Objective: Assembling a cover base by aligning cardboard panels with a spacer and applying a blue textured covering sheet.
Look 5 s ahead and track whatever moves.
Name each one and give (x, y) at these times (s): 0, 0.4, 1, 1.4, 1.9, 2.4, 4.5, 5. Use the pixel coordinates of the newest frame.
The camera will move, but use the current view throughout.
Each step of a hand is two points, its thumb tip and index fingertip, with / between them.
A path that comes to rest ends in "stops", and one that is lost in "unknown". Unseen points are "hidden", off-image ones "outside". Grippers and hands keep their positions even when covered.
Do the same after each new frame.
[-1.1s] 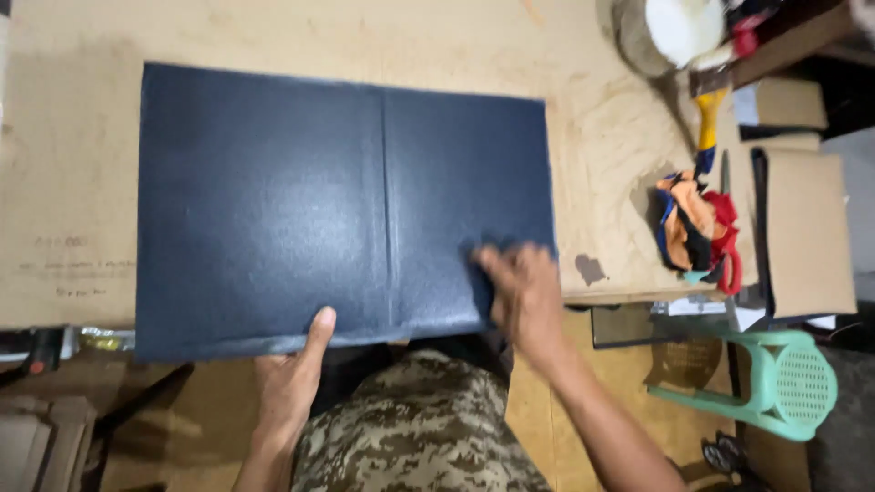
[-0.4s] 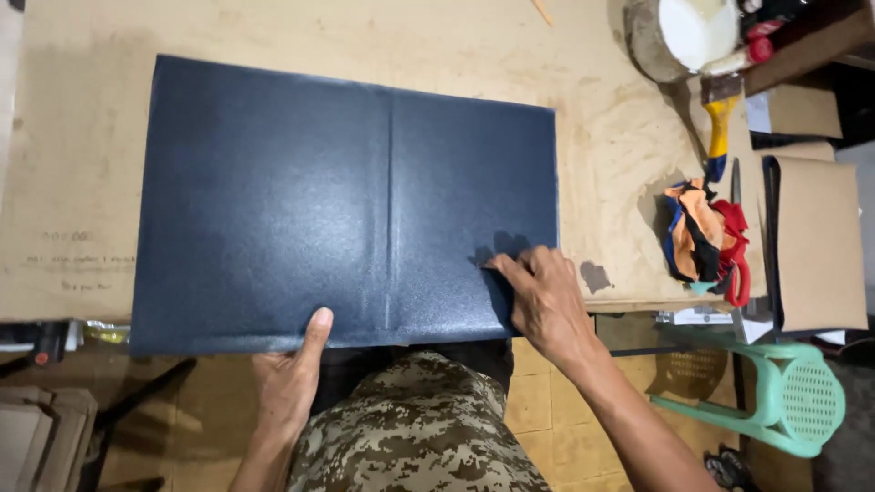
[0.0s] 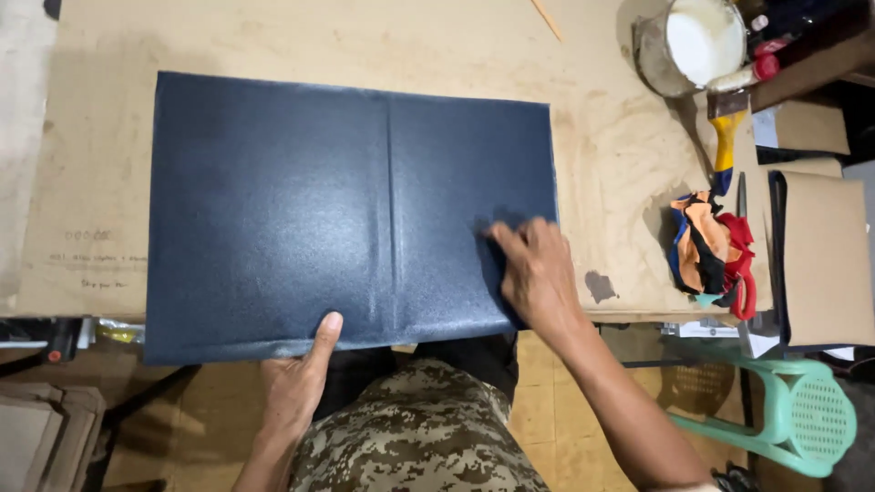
blue textured book cover: (355, 219) (356, 230) (358, 226) (358, 225) (359, 230) (354, 240) hidden hidden
flat brown smoothing stick: hidden hidden hidden hidden hidden (530, 105) hidden (668, 291)
left hand: (339, 320)/(307, 374) (335, 322)/(312, 310) (331, 320)/(313, 296) (334, 320)/(333, 301) (332, 322)/(313, 300) (327, 321)/(281, 309) unknown
right hand: (530, 248)/(494, 233) (466, 239)/(425, 231) (473, 222)/(443, 192) (494, 183)/(453, 160) (438, 158)/(404, 123) (550, 133)/(523, 100) unknown

